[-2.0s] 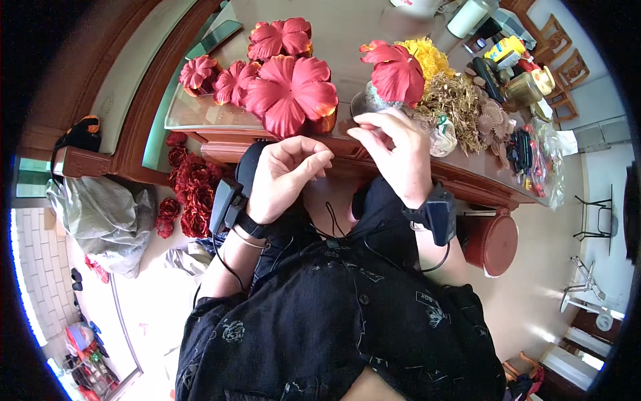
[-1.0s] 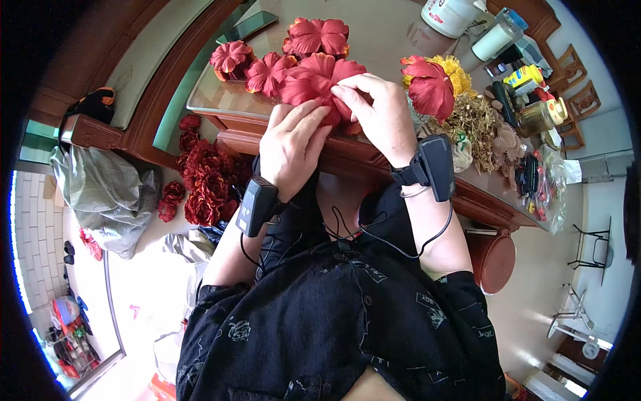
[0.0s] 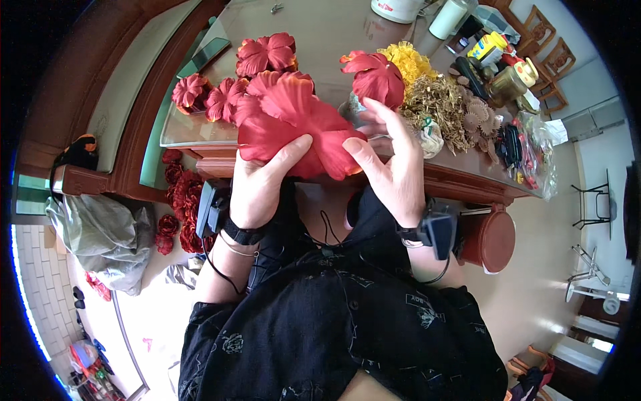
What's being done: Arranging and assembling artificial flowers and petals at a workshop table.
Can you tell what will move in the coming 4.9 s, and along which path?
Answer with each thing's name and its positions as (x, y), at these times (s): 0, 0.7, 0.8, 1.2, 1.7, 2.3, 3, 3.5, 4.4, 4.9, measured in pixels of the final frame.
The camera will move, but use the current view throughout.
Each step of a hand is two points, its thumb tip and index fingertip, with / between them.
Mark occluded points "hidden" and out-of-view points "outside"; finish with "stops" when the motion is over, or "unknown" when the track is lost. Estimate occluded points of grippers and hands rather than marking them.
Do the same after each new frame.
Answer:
large red fabric petal layer: (306, 135) (387, 60) (388, 60) (387, 60) (388, 59) (387, 65) (386, 66) (381, 72) (377, 79) (377, 79)
left hand: (304, 142)/(298, 118) (376, 56)/(383, 51) (376, 56)/(383, 54) (375, 54)/(381, 54) (375, 52)/(381, 51) (373, 57)/(377, 56) (374, 60)/(377, 59) (372, 65)/(373, 66) (342, 71)/(336, 57) (334, 92)/(329, 76)
right hand: (349, 135)/(364, 113) (424, 61)/(421, 55) (422, 61)/(420, 57) (421, 61)/(418, 57) (420, 61)/(417, 59) (416, 74)/(414, 68) (399, 67)/(406, 59) (396, 74)/(398, 67) (439, 108)/(441, 105) (426, 122)/(426, 118)

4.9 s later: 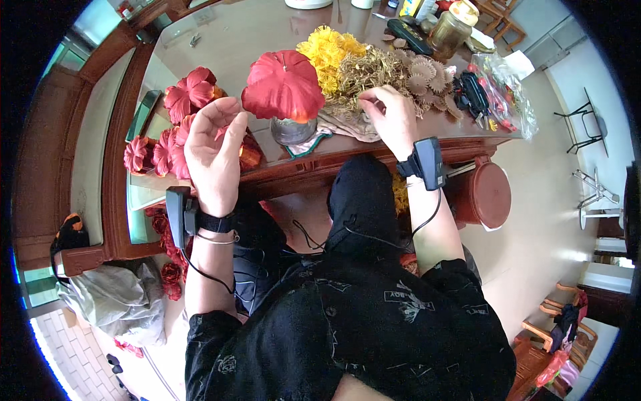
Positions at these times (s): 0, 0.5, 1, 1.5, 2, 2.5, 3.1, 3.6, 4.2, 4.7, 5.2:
small brown spiky plastic calyx: hidden hidden hidden hidden (391, 36) (391, 31) (345, 80) (338, 84) (303, 124) (298, 91) (287, 60)
left hand: (243, 117)/(234, 103) (296, 178)/(298, 175) (298, 192)/(299, 190) (295, 199)/(297, 197) (297, 201)/(298, 201) (300, 206)/(301, 206) (299, 210)/(301, 209) (299, 211)/(301, 210) (295, 136)/(308, 132) (289, 95)/(297, 97) (274, 59)/(281, 65)
right hand: (363, 102)/(362, 98) (417, 58)/(420, 55) (401, 54)/(404, 38) (395, 56)/(393, 44) (396, 39)/(395, 30) (389, 35)/(390, 28) (349, 83)/(347, 73) (351, 80)/(347, 73) (325, 120)/(309, 104) (310, 95)/(311, 103) (295, 56)/(298, 68)

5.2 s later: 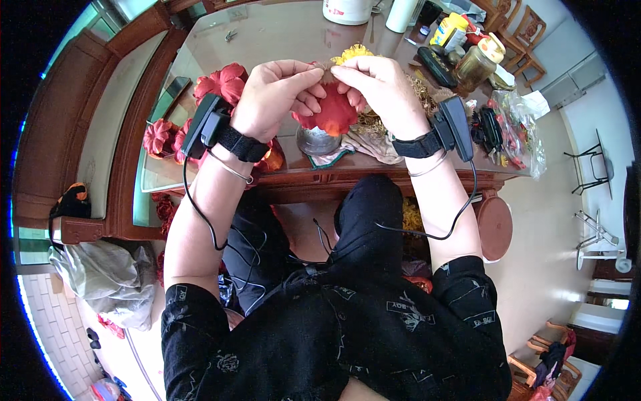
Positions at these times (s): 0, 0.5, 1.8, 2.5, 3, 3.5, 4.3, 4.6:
small brown spiky plastic calyx: (327, 73) (327, 83) stops
left hand: (316, 71)/(321, 77) (318, 81)/(317, 89) (317, 84)/(314, 92) (317, 82)/(315, 93) (318, 83)/(316, 93) (320, 80)/(317, 87) (318, 85)/(316, 92) (322, 95)/(318, 78)
right hand: (336, 71)/(336, 83) (334, 83)/(337, 94) (330, 80)/(330, 91) (329, 80)/(331, 91) (328, 77)/(332, 87) (328, 74)/(334, 83) (334, 79)/(339, 83) (337, 90)/(336, 84)

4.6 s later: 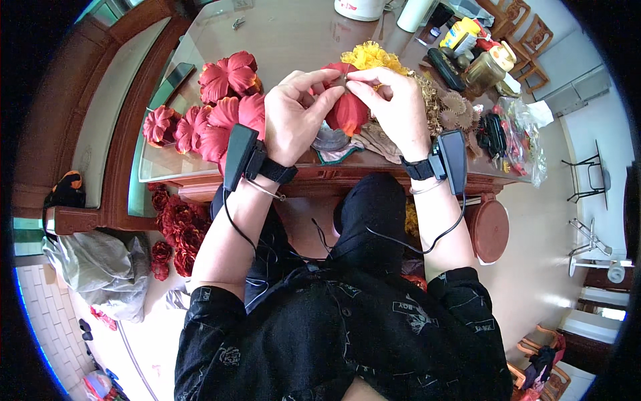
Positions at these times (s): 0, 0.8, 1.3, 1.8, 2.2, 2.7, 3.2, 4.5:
large red fabric petal layer: (229, 122) (229, 122) (229, 122) (229, 122) (229, 122) (235, 136) (237, 132) (245, 135)
left hand: (338, 90)/(335, 72) (316, 139)/(318, 130) (297, 184)/(296, 178) (233, 196)/(234, 193) (239, 193)/(241, 191) (240, 195)/(241, 193) (242, 194)/(243, 192) (238, 166)/(229, 157)
right hand: (353, 86)/(352, 80) (378, 146)/(379, 139) (339, 154)/(342, 147) (247, 164)/(250, 141) (247, 165)/(248, 140) (243, 165)/(254, 152) (245, 149)/(252, 143) (260, 132)/(272, 125)

